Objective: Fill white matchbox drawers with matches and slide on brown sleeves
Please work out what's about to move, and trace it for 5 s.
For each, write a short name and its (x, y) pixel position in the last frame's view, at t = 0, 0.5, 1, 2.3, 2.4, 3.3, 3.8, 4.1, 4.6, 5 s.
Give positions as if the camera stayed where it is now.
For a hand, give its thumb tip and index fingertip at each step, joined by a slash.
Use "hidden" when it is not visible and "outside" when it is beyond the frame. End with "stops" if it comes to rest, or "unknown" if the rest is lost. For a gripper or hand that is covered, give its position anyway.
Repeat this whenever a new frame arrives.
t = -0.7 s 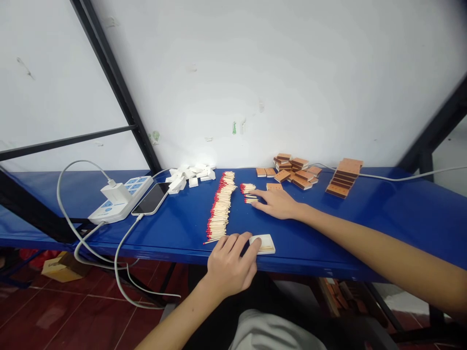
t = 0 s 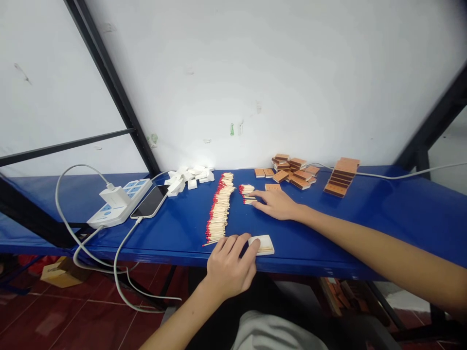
small bunch of red-tipped matches: (250, 201) (250, 200) (250, 201) (254, 208) stops
left hand: (252, 256)/(258, 241) (252, 256)/(258, 242) (252, 256)/(259, 241) (253, 253)/(258, 237) (253, 253)/(257, 235) (253, 253)/(258, 236) (253, 253)/(258, 237) (254, 253)/(258, 236) (252, 251)/(256, 232) (251, 250)/(254, 231)
right hand: (253, 202)/(248, 196) (253, 203)/(248, 196) (250, 203)/(246, 198) (254, 208)/(255, 211) (255, 208)/(257, 210) (261, 212)/(260, 211) (261, 211)/(261, 211) (262, 211)/(262, 211) (262, 212)/(266, 216) (258, 211)/(268, 216)

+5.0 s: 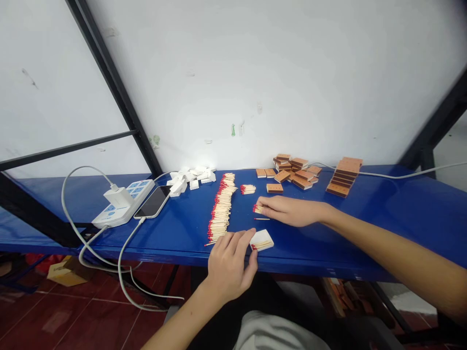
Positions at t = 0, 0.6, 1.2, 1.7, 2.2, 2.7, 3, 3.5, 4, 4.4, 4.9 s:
small bunch of red-tipped matches: (258, 208) (253, 235) (257, 238) (257, 238) (259, 239) (259, 240) (260, 238) (263, 241) stops
left hand: (253, 250)/(256, 231) (249, 248)/(252, 228) (251, 249)/(255, 230) (251, 251)/(256, 241) (252, 250)/(255, 232) (252, 251)/(256, 242) (252, 250)/(257, 241) (252, 250)/(258, 235) stops
right hand: (260, 211)/(269, 216) (257, 239)/(260, 240) (258, 243)/(261, 243) (261, 235)/(264, 237) (264, 217)/(268, 220) (261, 237)/(263, 236) (260, 208)/(259, 208) (250, 205)/(248, 189) (252, 205)/(249, 194) stops

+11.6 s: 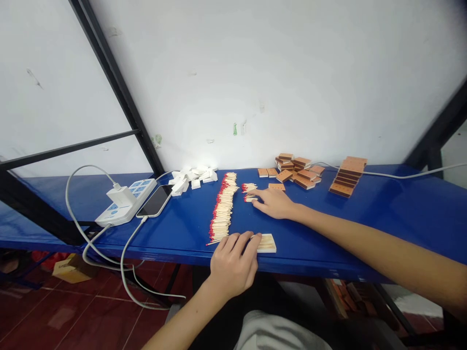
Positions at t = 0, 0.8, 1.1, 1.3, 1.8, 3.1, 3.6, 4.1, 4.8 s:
small bunch of red-tipped matches: (250, 198) (250, 198) (251, 198) (251, 198) (251, 198) (255, 204) (258, 206) stops
right hand: (254, 201)/(248, 194) (254, 201)/(248, 194) (256, 198)/(252, 192) (256, 199)/(263, 201) (257, 199)/(260, 203) (260, 203)/(264, 208) (261, 204)/(261, 207) (260, 207)/(263, 211) (263, 208)/(261, 211)

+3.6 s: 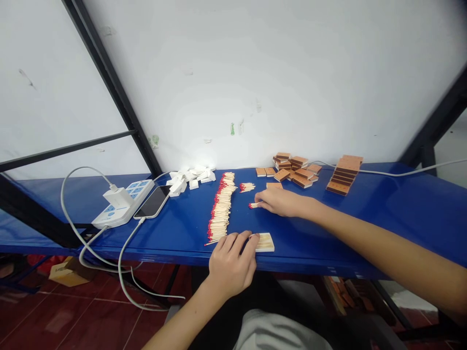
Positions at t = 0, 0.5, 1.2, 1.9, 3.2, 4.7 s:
right hand: (259, 204)/(258, 206) (258, 206)/(261, 210) (260, 208)/(259, 211) (262, 211)/(267, 213) (264, 217)/(266, 216) (262, 217)/(262, 215)

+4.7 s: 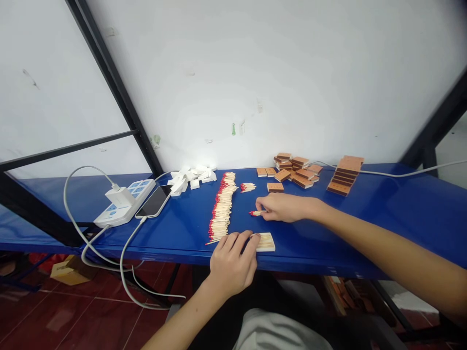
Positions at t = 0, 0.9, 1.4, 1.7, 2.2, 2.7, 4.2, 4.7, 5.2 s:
small bunch of red-tipped matches: (257, 213) (260, 213) (262, 227) (260, 236) (262, 237) (263, 238) (265, 238) stops
left hand: (252, 252)/(259, 236) (253, 250)/(260, 232) (253, 248)/(253, 227) (254, 249)/(255, 229) (255, 249)/(259, 233) (255, 249)/(258, 242) (256, 250)/(261, 241) (256, 249)/(261, 237) (255, 250)/(260, 234)
right hand: (263, 216)/(263, 215) (269, 218)/(271, 217) (270, 231)/(270, 231) (272, 240)/(268, 238) (264, 242)/(263, 239) (269, 237)/(267, 239) (256, 218)/(255, 220) (252, 199)/(246, 190) (253, 198)/(246, 190)

